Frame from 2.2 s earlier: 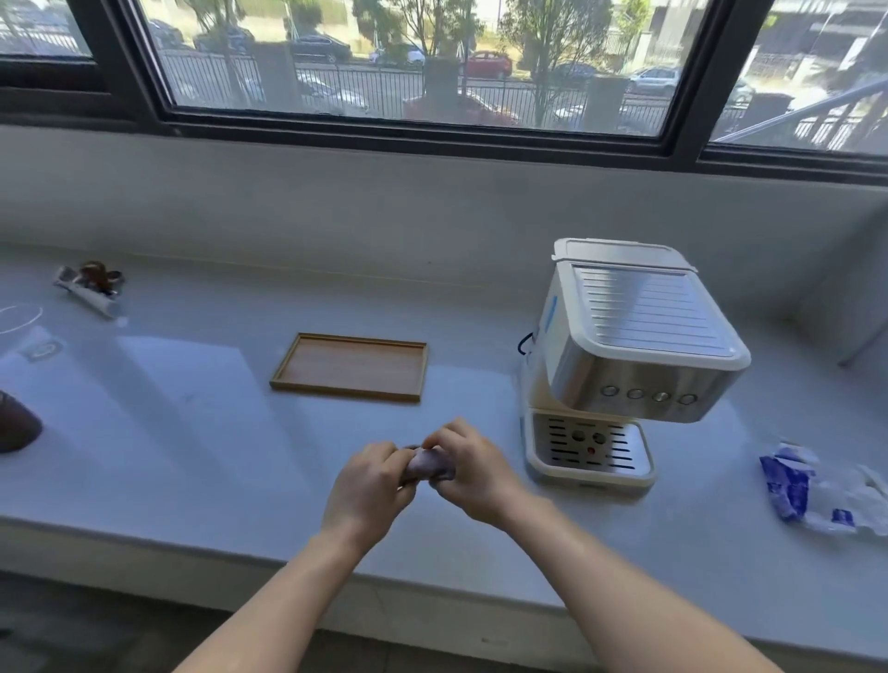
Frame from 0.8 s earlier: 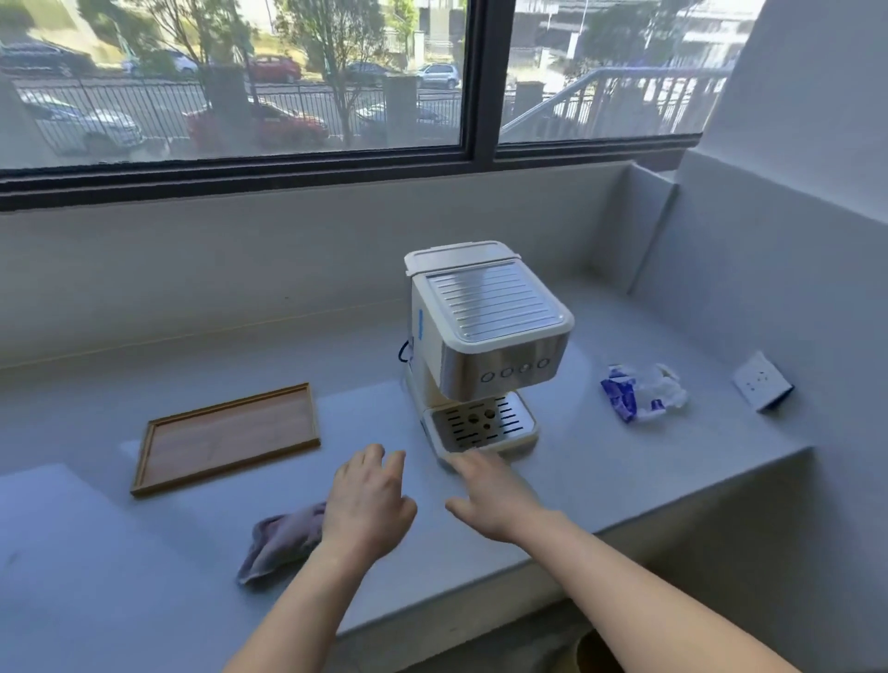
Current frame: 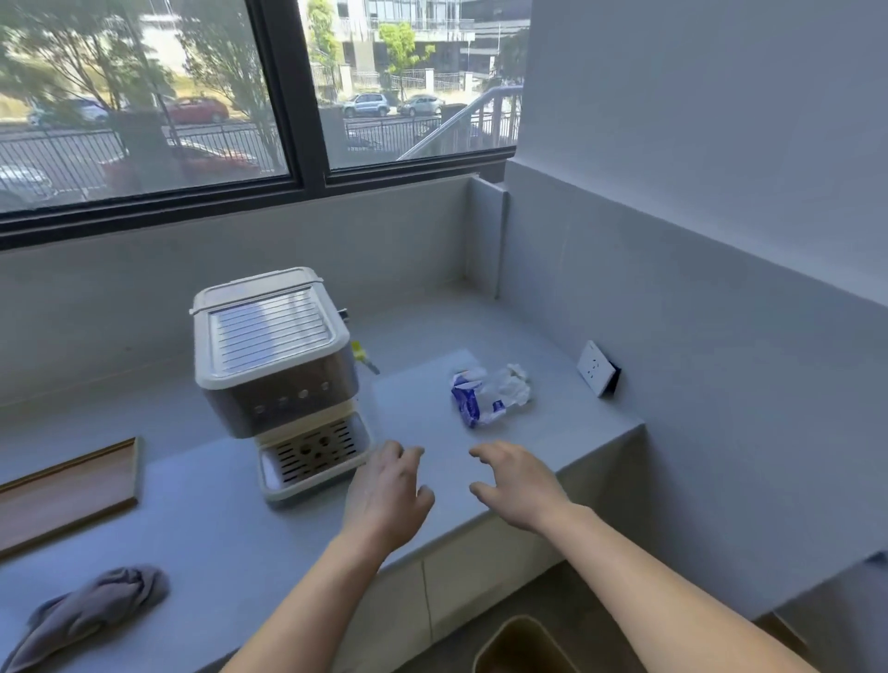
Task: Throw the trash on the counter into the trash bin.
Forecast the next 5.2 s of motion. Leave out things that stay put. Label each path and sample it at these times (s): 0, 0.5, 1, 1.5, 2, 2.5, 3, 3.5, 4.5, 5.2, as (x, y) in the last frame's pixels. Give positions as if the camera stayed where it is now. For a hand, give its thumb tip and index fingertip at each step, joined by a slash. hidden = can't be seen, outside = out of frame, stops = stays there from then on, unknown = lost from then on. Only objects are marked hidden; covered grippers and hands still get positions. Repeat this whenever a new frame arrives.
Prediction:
blue and white plastic wrapper: (476, 401) (476, 401) (476, 401) (477, 405) (487, 427) (536, 554) (530, 645) outside stops
large crumpled white tissue: (513, 393) (513, 393) (513, 393) (518, 386) (535, 416) (587, 518) (576, 621) outside outside hidden
left hand: (425, 479)/(420, 446) (482, 438)/(471, 421) (482, 438)/(478, 406) (462, 442)/(467, 434) (491, 459)/(492, 463) (555, 598)/(553, 602) outside outside outside/(521, 669) (550, 616)/(537, 591)
right hand: (472, 479)/(472, 444) (531, 432)/(530, 416) (512, 402)/(513, 375) (525, 397)/(522, 394) (546, 426)/(537, 415) (601, 531)/(587, 514) (591, 631)/(575, 611) outside outside/(555, 652) (596, 579)/(583, 550)

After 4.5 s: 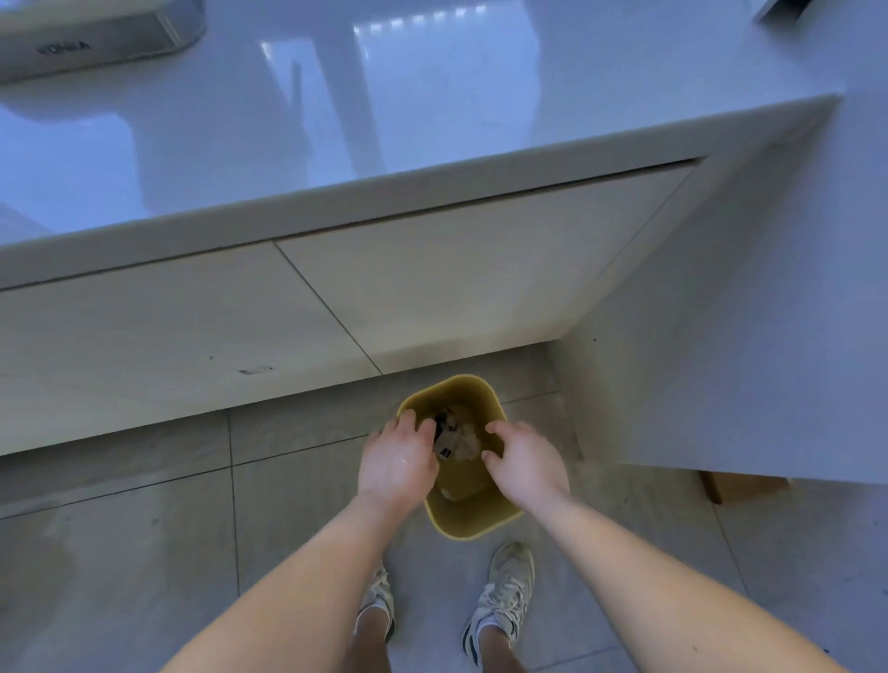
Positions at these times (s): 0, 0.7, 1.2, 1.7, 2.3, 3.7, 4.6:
clear round plastic lid: outside outside outside outside outside hidden (434, 365)
small white paper wad: outside outside outside outside outside (573, 12) (548, 325)
left hand: (433, 446)/(432, 427) (428, 387)/(429, 342) (376, 231)/(374, 191) (343, 11)/outside outside outside (464, 397)/(411, 295)
right hand: (484, 448)/(486, 423) (560, 356)/(561, 305) (629, 192)/(619, 118) outside outside outside (567, 319)/(545, 318)

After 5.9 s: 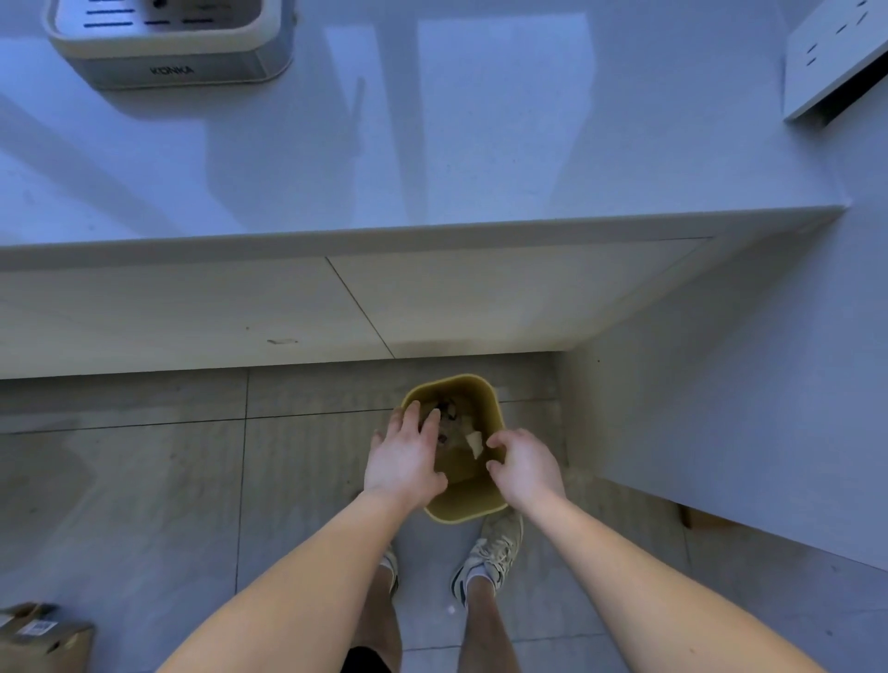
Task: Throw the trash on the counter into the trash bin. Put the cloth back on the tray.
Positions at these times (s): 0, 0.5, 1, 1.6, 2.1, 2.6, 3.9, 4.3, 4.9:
left hand: (444, 474)/(434, 406) (443, 456)/(431, 394) (443, 437)/(428, 364) (362, 292)/(321, 165) (172, 53)/outside unknown
right hand: (488, 457)/(486, 438) (478, 438)/(478, 419) (484, 407)/(487, 385) (489, 244)/(481, 199) outside outside outside outside outside

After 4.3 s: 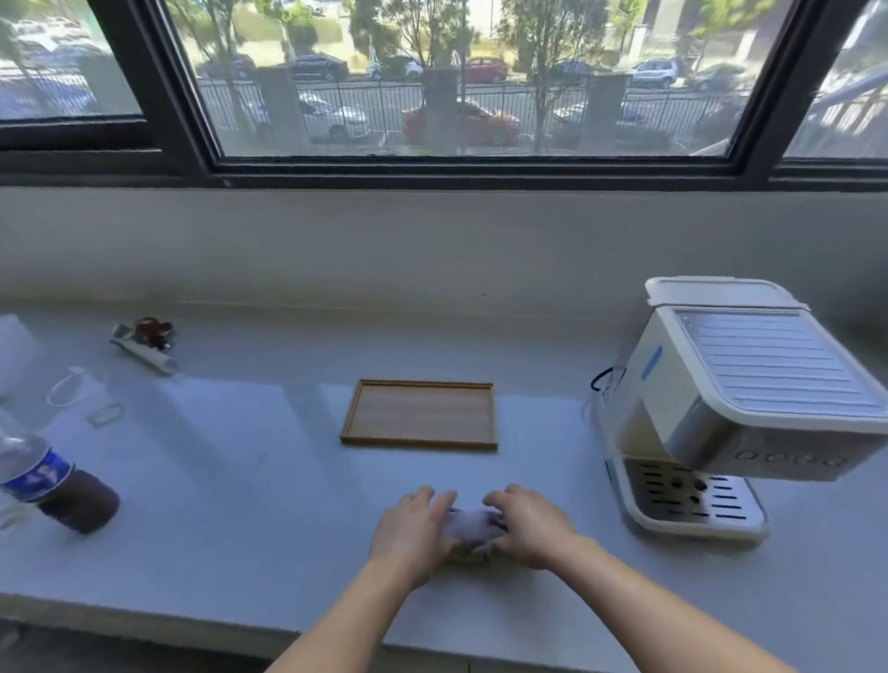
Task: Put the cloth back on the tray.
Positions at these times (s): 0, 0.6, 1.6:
gray cloth: (472, 530) (472, 529) (422, 402)
left hand: (453, 533)/(449, 491) (454, 535)/(451, 521) (405, 403)/(413, 389)
right hand: (482, 547)/(486, 502) (482, 534)/(488, 523) (431, 405)/(429, 394)

